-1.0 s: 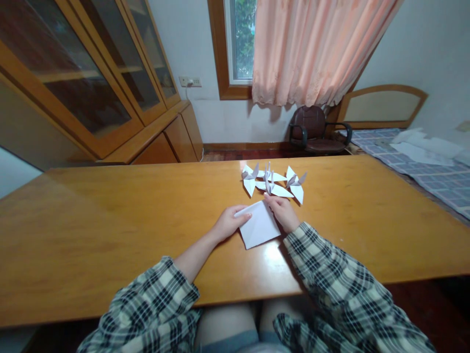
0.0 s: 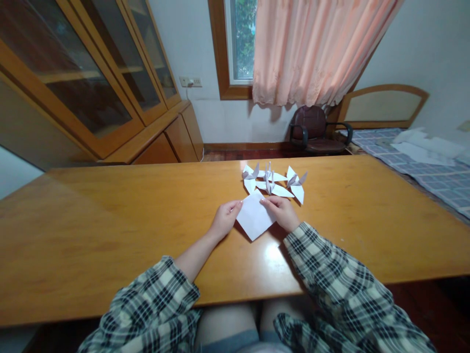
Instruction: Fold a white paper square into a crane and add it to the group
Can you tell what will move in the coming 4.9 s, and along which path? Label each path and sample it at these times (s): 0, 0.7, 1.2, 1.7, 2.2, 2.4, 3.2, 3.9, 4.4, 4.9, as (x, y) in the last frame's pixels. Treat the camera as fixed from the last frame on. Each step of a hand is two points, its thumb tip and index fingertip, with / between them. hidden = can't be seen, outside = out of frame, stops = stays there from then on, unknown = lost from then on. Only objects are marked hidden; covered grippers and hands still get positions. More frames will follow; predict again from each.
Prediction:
white folded paper square: (255, 216) (247, 224) (246, 222) (244, 220) (248, 217) (249, 218) (251, 218) (252, 218) (252, 220) (259, 223)
left hand: (243, 202)/(245, 212) (242, 202)/(239, 209) (242, 201)/(242, 207) (240, 199)/(239, 207) (249, 217)/(250, 208) (253, 224)/(254, 208) (255, 231)/(254, 208) unknown
right hand: (262, 200)/(259, 206) (254, 208)/(257, 217) (254, 208)/(260, 216) (255, 210)/(261, 220) (260, 209)/(270, 221) (260, 211)/(272, 222) (269, 216)/(261, 207) (267, 213)/(265, 214) (266, 217)/(260, 214) (274, 222)/(268, 223)

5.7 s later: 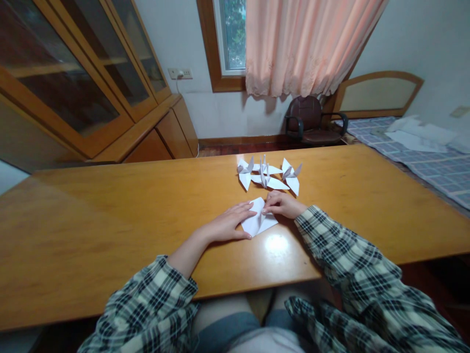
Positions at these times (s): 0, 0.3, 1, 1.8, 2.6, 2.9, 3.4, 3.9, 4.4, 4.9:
left hand: (253, 239)/(259, 215) (253, 240)/(253, 224) (253, 238)/(250, 232) (254, 230)/(250, 229) (254, 236)/(258, 221) (254, 238)/(261, 215) (254, 237)/(262, 216) (256, 233)/(262, 212) stops
right hand: (263, 212)/(263, 213) (256, 210)/(262, 211) (259, 208)/(264, 212) (259, 209)/(264, 211) (259, 210)/(262, 210) (260, 209)/(264, 206) (262, 208)/(268, 206) (262, 203)/(268, 203) (263, 199)/(269, 201) (264, 199)/(269, 201)

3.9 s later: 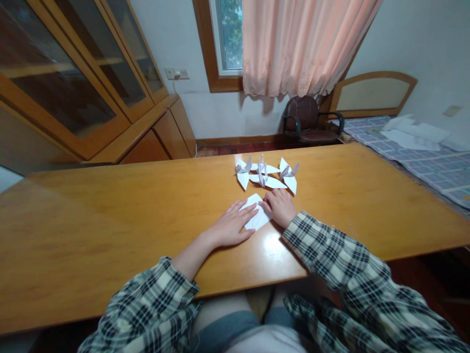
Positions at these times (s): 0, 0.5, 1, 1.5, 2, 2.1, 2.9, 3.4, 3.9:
right hand: (260, 201)/(266, 202) (261, 198)/(267, 200) (262, 198)/(267, 199) (261, 201)/(268, 200) (253, 215)/(263, 208) (253, 216)/(263, 209) (255, 204)/(259, 201) stops

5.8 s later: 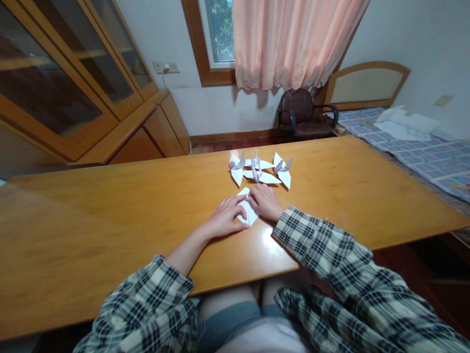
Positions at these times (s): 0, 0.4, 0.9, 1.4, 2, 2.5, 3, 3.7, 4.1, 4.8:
left hand: (248, 227)/(245, 221) (250, 225)/(248, 223) (250, 222)/(246, 218) (251, 226)/(248, 216) (249, 219)/(251, 218) (250, 228)/(252, 218) (250, 229)/(252, 218) (250, 231)/(256, 219) (250, 225)/(252, 221) (251, 222)/(250, 218)
right hand: (247, 198)/(251, 198) (247, 198)/(252, 198) (247, 198)/(251, 198) (247, 197)/(251, 198) (246, 198)/(250, 197) (246, 199)/(250, 198) (251, 207)/(252, 195) (252, 208)/(252, 196) (251, 208)/(252, 196) (253, 201)/(259, 190)

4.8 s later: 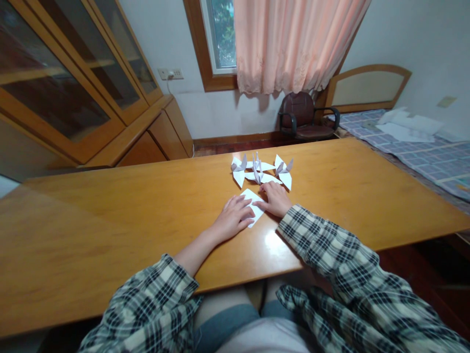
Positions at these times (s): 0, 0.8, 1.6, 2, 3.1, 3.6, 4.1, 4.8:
left hand: (253, 221)/(252, 218) (253, 225)/(252, 205) (239, 220)/(243, 213) (241, 213)/(243, 214) (246, 204)/(241, 208) stops
right hand: (255, 202)/(260, 191) (257, 197)/(257, 194) (256, 204)/(251, 202) (256, 204)/(252, 203) (264, 207)/(255, 205) (268, 210)/(262, 209) (256, 209)/(262, 209) (256, 209)/(260, 211)

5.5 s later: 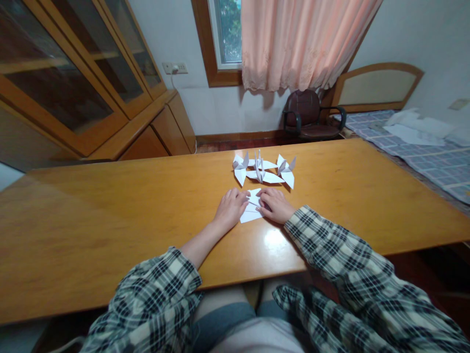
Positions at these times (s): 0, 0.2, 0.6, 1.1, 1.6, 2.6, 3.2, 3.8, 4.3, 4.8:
right hand: (258, 209)/(262, 208) (258, 209)/(261, 206) (262, 208)/(263, 206) (266, 209)/(264, 207) (267, 195)/(266, 195) (253, 207)/(257, 203) (253, 207)/(258, 202) (248, 208)/(254, 203) (258, 207)/(262, 203) (262, 208)/(264, 204)

